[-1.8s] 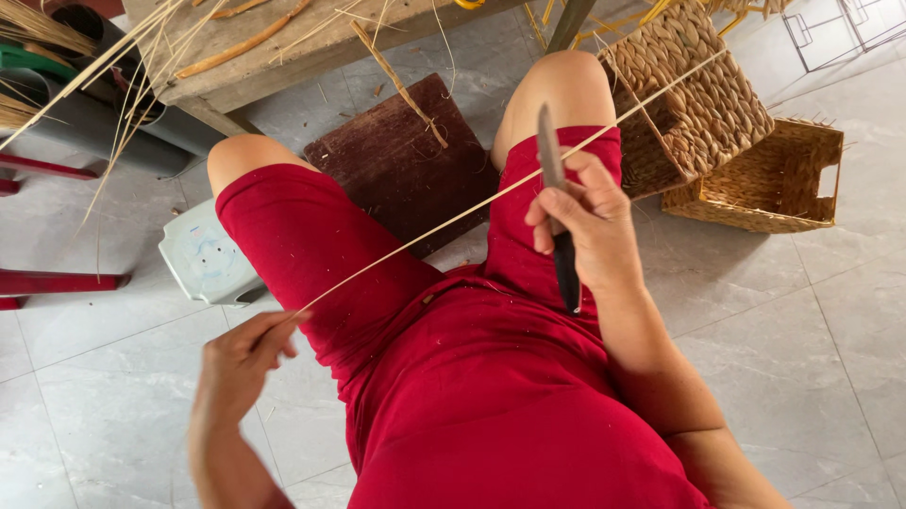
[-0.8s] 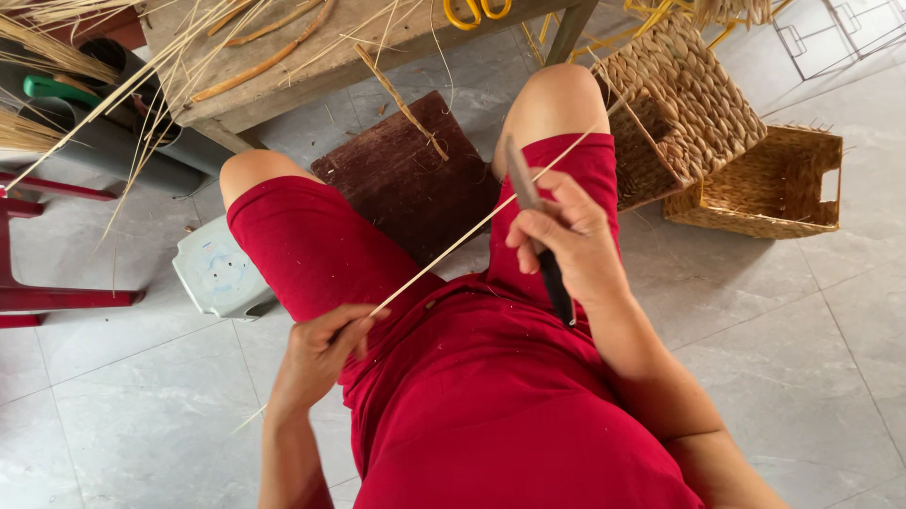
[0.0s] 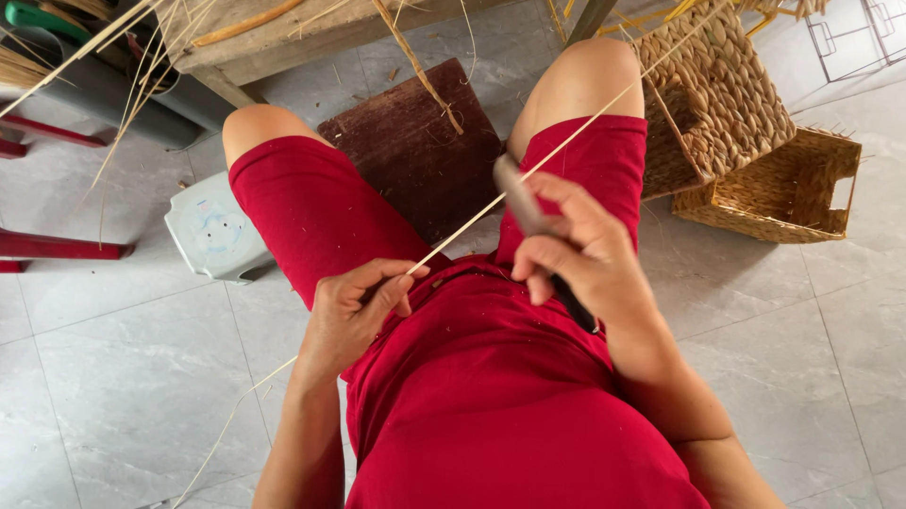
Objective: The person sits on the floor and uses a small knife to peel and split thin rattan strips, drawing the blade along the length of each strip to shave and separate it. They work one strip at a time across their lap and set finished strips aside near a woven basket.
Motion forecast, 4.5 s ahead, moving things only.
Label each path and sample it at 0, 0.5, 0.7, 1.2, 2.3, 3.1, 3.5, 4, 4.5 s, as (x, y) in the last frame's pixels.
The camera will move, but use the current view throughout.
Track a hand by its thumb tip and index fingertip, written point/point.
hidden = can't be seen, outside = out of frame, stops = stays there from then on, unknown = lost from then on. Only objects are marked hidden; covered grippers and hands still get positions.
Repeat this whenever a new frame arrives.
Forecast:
small knife with black handle: (545, 245) (505, 275) (505, 281) (513, 276) (714, 178) (499, 289) (503, 295) (538, 264) (519, 278)
long thin rattan strip: (450, 239) (463, 273) (462, 280) (467, 278) (429, 265) (466, 281) (469, 285) (474, 291) (473, 281)
left hand: (407, 278)/(419, 270) (444, 289)/(456, 287) (438, 302)/(454, 304) (427, 312)/(441, 313) (381, 317)/(398, 310) (468, 281)/(479, 256) (465, 292)/(479, 284) (452, 305)/(460, 306) (440, 306)/(448, 305)
right hand: (533, 238)/(528, 183) (495, 280)/(477, 245) (503, 280)/(486, 247) (508, 279)/(495, 248) (717, 156)/(703, 131) (492, 290)/(472, 257) (499, 292)/(483, 270) (533, 254)/(518, 243) (519, 271)/(507, 237)

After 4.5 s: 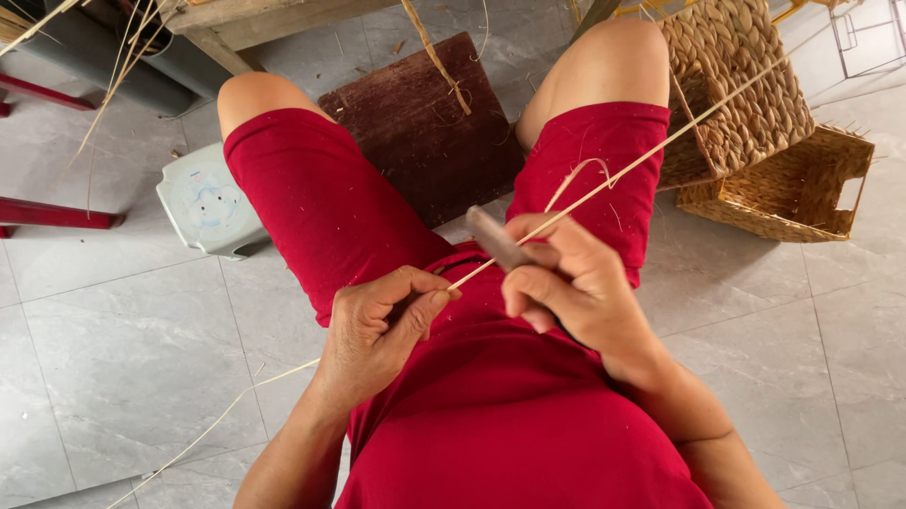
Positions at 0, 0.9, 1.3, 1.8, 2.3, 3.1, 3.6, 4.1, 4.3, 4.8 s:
small knife with black handle: (525, 270) (706, 190) (540, 259) (510, 276) (518, 274) (505, 277) (521, 265) (531, 261) (593, 218) (490, 282)
long thin rattan strip: (477, 271) (439, 258) (472, 256) (472, 264) (472, 271) (470, 273) (473, 274) (471, 267) (472, 268) (463, 255)
left hand: (442, 296)/(449, 295) (403, 288)/(413, 289) (452, 273)/(470, 257) (460, 273)/(465, 273) (450, 285)/(456, 286) (459, 289)/(458, 283) (445, 299)/(447, 296) (424, 305)/(427, 304) (414, 307)/(418, 306) (447, 266)/(450, 266)
right hand: (526, 263)/(515, 227) (722, 151)/(723, 112) (530, 248)/(512, 204) (498, 270)/(479, 245) (516, 266)/(500, 237) (500, 274)/(486, 252) (522, 252)/(508, 242) (527, 246)/(515, 233) (591, 196)/(579, 193) (489, 279)/(468, 235)

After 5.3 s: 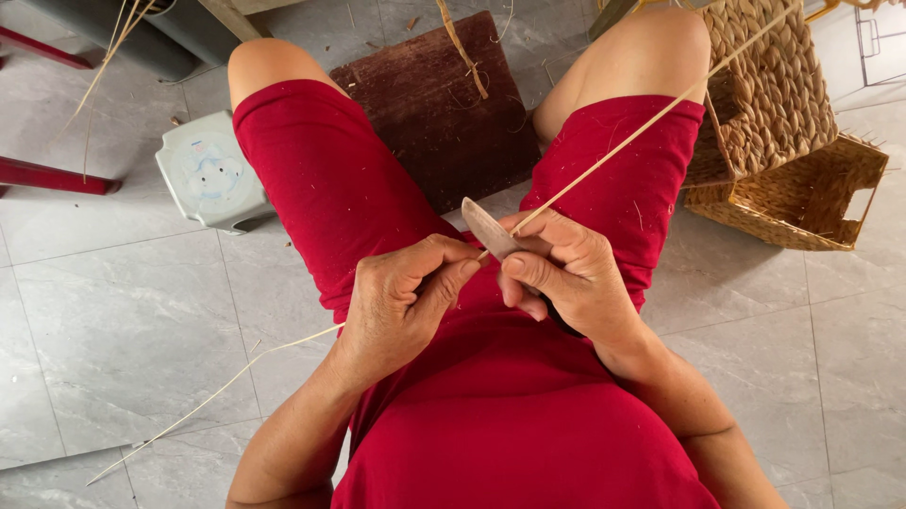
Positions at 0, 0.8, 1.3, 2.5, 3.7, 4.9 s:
small knife with black handle: (520, 264) (549, 249) (542, 246) (555, 244) (607, 227) (567, 242)
left hand: (471, 264)/(476, 264) (445, 268)/(455, 262) (458, 272)/(468, 276) (463, 269)/(476, 260) (451, 264)/(463, 260) (464, 258)/(474, 256)
right hand: (521, 253)/(510, 231) (531, 241)/(516, 211) (529, 238)/(511, 224) (554, 225)/(535, 204) (613, 198)/(600, 153) (568, 219)/(554, 176)

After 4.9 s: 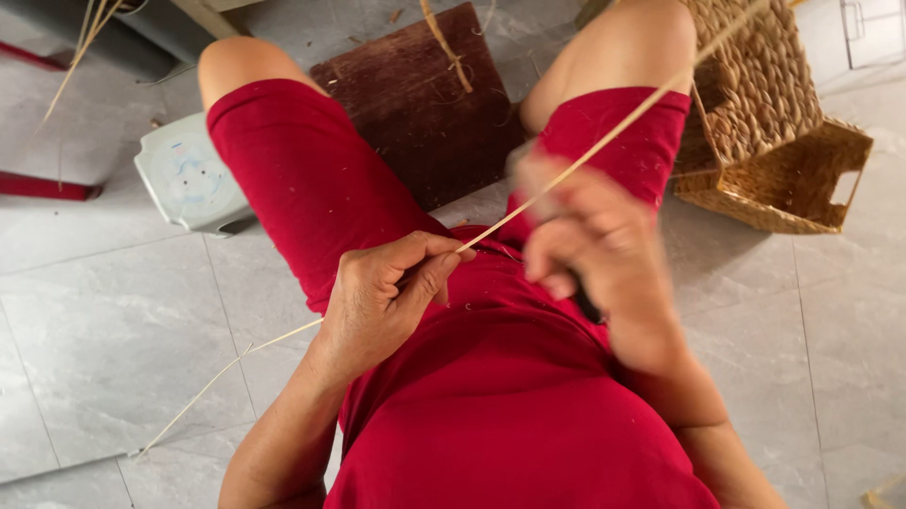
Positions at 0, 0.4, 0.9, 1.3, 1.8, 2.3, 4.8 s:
small knife with black handle: (555, 238) (543, 232) (611, 200) (541, 233) (670, 179) (558, 219) (569, 179)
long thin rattan strip: (477, 240) (479, 234) (487, 236) (482, 227) (469, 249) (482, 222) (506, 123)
left hand: (451, 257)/(462, 254) (442, 257)/(456, 253) (445, 262)/(457, 263) (449, 252)/(460, 246) (440, 268)/(449, 270) (439, 250)/(455, 243) (372, 203)/(382, 196)
right hand: (555, 215)/(540, 171) (534, 220)/(522, 195) (595, 184)/(586, 144) (523, 218)/(509, 188) (669, 133)/(660, 106) (544, 204)/(539, 178) (572, 143)/(560, 110)

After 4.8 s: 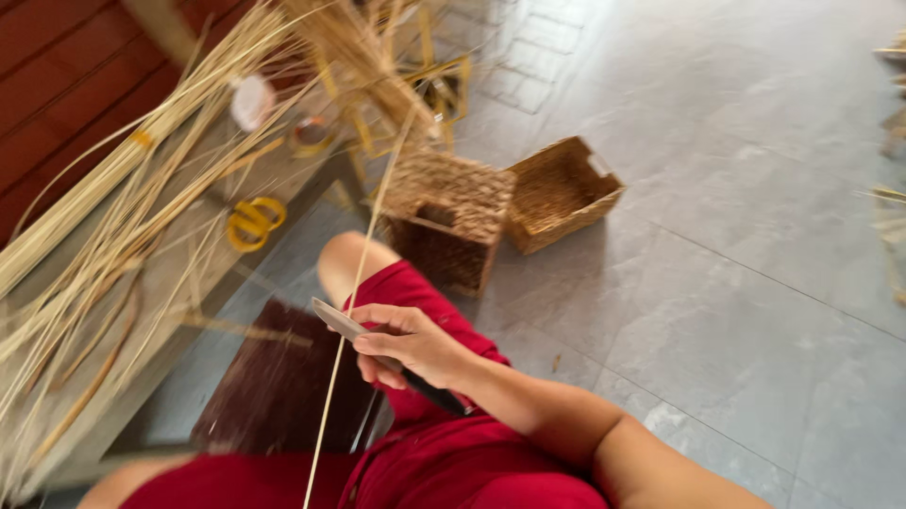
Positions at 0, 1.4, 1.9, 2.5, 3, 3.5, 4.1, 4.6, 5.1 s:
small knife with black handle: (385, 356) (393, 452) (382, 439) (392, 491) outside (377, 443) (375, 454) (384, 402) (388, 392)
long thin rattan strip: (341, 346) (302, 464) (321, 460) (313, 455) (221, 428) (311, 418) (325, 421) (334, 411) (333, 412)
left hand: (308, 481)/(315, 466) (294, 500)/(322, 482) (299, 501)/(333, 507) (305, 486)/(333, 481) (218, 439)/(247, 430) (302, 461)/(308, 447) (313, 492)/(323, 481) outside/(324, 502) (317, 498)/(324, 485)
right hand: (362, 340)/(341, 327) (383, 464)/(332, 408) (379, 446)/(331, 430) (398, 505)/(351, 503) outside (358, 450)/(317, 422) (357, 455)/(329, 439) (369, 396)/(337, 370) (365, 388)/(336, 364)

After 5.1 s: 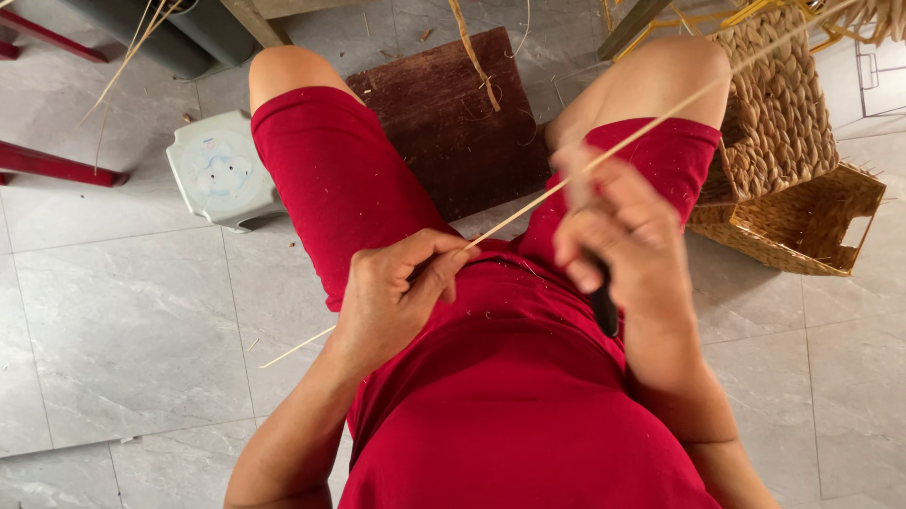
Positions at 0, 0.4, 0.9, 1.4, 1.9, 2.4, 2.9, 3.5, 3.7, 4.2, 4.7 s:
small knife with black handle: (592, 238) (577, 235) (555, 245) (552, 249) (558, 257) (521, 269) (556, 249) (656, 194) (580, 243) (525, 261) (542, 254)
left hand: (463, 253)/(472, 248) (460, 257)/(469, 252) (463, 264)/(472, 259) (464, 261)/(471, 258) (466, 254)/(477, 248) (470, 250)/(477, 244) (466, 263)/(473, 257) (441, 266)/(450, 261) (456, 255)/(464, 249) (461, 251)/(470, 243) (462, 260)/(468, 255)
right hand: (579, 213)/(572, 165) (571, 217)/(561, 176) (543, 233)/(538, 197) (540, 239)/(529, 214) (554, 234)/(544, 191) (509, 260)/(493, 227) (545, 232)/(532, 202) (649, 170)/(637, 134) (573, 221)/(561, 179) (515, 249)/(500, 212) (530, 239)/(518, 210)

